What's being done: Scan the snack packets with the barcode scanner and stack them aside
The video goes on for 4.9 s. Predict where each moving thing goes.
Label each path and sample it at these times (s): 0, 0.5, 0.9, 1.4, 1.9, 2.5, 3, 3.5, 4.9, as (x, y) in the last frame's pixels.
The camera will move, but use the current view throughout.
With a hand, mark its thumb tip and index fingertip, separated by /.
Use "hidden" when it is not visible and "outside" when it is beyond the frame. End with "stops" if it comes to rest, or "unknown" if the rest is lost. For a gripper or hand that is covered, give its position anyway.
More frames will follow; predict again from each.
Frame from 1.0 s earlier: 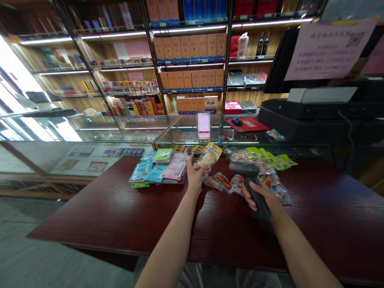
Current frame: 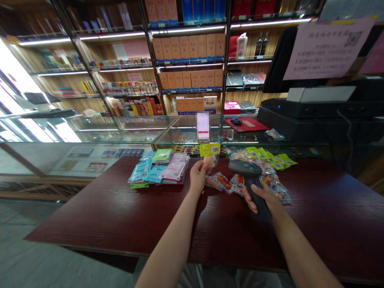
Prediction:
clear snack packet with lime-green top: (209, 155) (210, 156) (210, 156) (209, 157) (201, 156) (196, 154) (188, 164) (173, 194) (160, 172)
left hand: (209, 163)/(208, 164) (209, 165)/(209, 165) (209, 165)/(210, 166) (209, 165)/(209, 165) (206, 163)/(203, 164) (199, 166)/(196, 162) (186, 176)/(181, 175) (173, 204)/(166, 205) (152, 162)/(150, 168)

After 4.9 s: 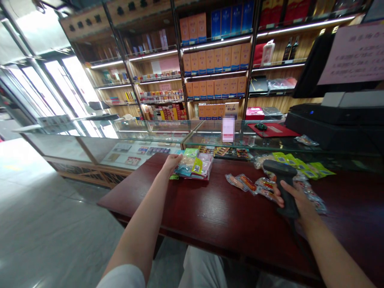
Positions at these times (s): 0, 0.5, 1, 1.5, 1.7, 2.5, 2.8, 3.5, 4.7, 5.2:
black handheld barcode scanner: (285, 184) (285, 183) (294, 179) (309, 174) (310, 173) (313, 173) (300, 175) (285, 181) stops
clear snack packet with lime-green top: hidden hidden hidden (275, 155) (275, 155) (270, 156) (244, 149) (230, 156) (211, 147) (188, 151)
left hand: (185, 155)/(182, 160) (183, 159)/(181, 156) (229, 162)/(230, 158) (265, 175)/(265, 172) (270, 166)/(267, 163) (267, 166)/(259, 154) (247, 154)/(243, 152) (235, 164)/(229, 160) (206, 153)/(204, 151) (183, 150)/(181, 150)
right hand: (279, 182)/(276, 181) (280, 182)/(276, 180) (290, 177)/(283, 176) (306, 172)/(298, 173) (308, 170)/(299, 171) (311, 170)/(301, 171) (297, 174)/(289, 174) (281, 184)/(274, 183) stops

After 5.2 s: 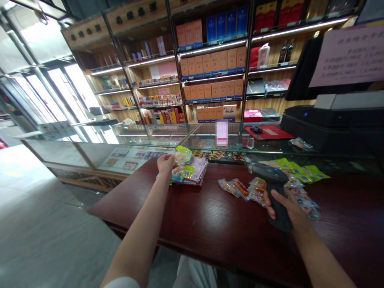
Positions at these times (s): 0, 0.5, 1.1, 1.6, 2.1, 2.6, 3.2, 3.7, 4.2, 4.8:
black handheld barcode scanner: (274, 190) (274, 189) (275, 188) (279, 187) (310, 183) (322, 185) (327, 183) (319, 187) (271, 182) (269, 188)
clear snack packet with lime-green top: (181, 157) (197, 159) stops
clear snack packet with lime-green top: hidden hidden hidden hidden hidden (275, 162) (275, 160) (252, 149) (221, 165) (222, 165)
left hand: (175, 156)/(174, 157) (191, 159)/(192, 158) (207, 168)/(206, 162) (214, 166)/(212, 159) (256, 177)/(256, 171) (272, 164)/(268, 163) (275, 169)/(266, 155) (255, 158)/(248, 155) (225, 174)/(220, 169) (225, 174)/(221, 170)
right hand: (269, 190)/(266, 191) (269, 190)/(267, 191) (270, 189)/(266, 187) (274, 186)/(269, 184) (302, 180)/(297, 183) (319, 182)/(307, 181) (326, 181)/(313, 180) (316, 185)/(306, 187) (267, 177)/(260, 178) (256, 190)/(258, 190)

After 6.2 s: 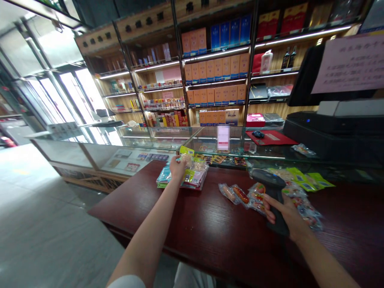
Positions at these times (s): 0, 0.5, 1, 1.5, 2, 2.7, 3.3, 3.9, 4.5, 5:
black handheld barcode scanner: (273, 194) (273, 194) (274, 194) (275, 193) (288, 200) (362, 235) (363, 228) (362, 233) (315, 247) (309, 248)
clear snack packet with lime-green top: (186, 156) (197, 162) stops
clear snack packet with lime-green top: hidden hidden hidden hidden hidden (276, 170) (283, 170) (290, 156) (241, 180) (243, 180)
left hand: (186, 161)/(182, 157) (194, 163)/(191, 160) (204, 168)/(203, 166) (206, 167)/(205, 161) (234, 175)/(233, 164) (268, 174)/(266, 171) (284, 171)/(277, 166) (284, 165)/(278, 159) (243, 193)/(237, 187) (244, 193)/(239, 188)
right hand: (262, 195)/(262, 194) (262, 195)/(263, 195) (263, 194)/(263, 194) (264, 194)/(264, 195) (274, 200)/(273, 196) (341, 230)/(334, 225) (343, 222)/(337, 217) (340, 226)/(334, 220) (293, 244)/(291, 234) (289, 242)/(288, 235)

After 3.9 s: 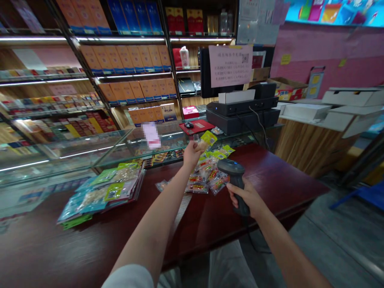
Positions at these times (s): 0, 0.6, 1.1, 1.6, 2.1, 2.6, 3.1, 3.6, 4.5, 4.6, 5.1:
black handheld barcode scanner: (236, 182) (213, 207) (212, 210) (213, 213) (216, 216) (207, 211) (206, 206) (206, 207) (229, 203) (231, 200) (232, 192)
clear snack packet with lime-green top: (205, 143) (172, 177) (174, 177) (176, 176) (140, 177) (75, 185) (81, 185) (86, 186) stops
left hand: (203, 152)/(198, 148) (175, 189)/(171, 186) (177, 189)/(172, 186) (177, 190)/(173, 185) (132, 185)/(131, 189) (68, 193)/(67, 195) unknown
right hand: (226, 184)/(227, 181) (199, 215)/(203, 207) (199, 214)/(203, 207) (201, 217)/(205, 210) (202, 220)/(207, 210) (193, 216)/(199, 207) (192, 212)/(200, 204) (192, 213)/(200, 204) (217, 206)/(219, 198) (219, 203)/(222, 196) (222, 194)/(223, 191)

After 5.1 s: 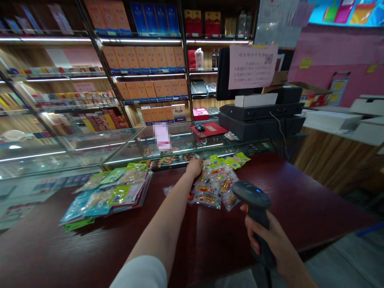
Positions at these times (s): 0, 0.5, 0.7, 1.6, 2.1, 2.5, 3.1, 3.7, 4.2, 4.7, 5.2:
black handheld barcode scanner: (256, 214) (249, 215) (246, 219) (210, 232) (213, 232) (216, 242) (216, 247) (209, 235) (204, 237) (220, 235) (248, 226)
clear snack packet with lime-green top: (206, 162) (205, 161) (197, 155) (173, 184) (172, 183) (169, 184) (121, 178) (104, 182) (104, 183) (108, 180) (108, 180)
left hand: (203, 164)/(203, 163) (201, 170)/(199, 162) (195, 165)/(191, 160) (175, 195)/(172, 189) (174, 195)/(172, 188) (172, 195)/(169, 189) (121, 190)/(115, 183) (108, 184)/(105, 182) (112, 189)/(116, 182) (146, 189)/(148, 179) (197, 177)/(198, 173)
right hand: (244, 216)/(243, 209) (237, 219)/(237, 213) (233, 223)/(233, 214) (193, 238)/(199, 229) (198, 237)/(202, 228) (200, 248)/(203, 225) (196, 256)/(202, 232) (190, 244)/(198, 221) (187, 245)/(194, 228) (204, 242)/(209, 224) (234, 229)/(234, 217)

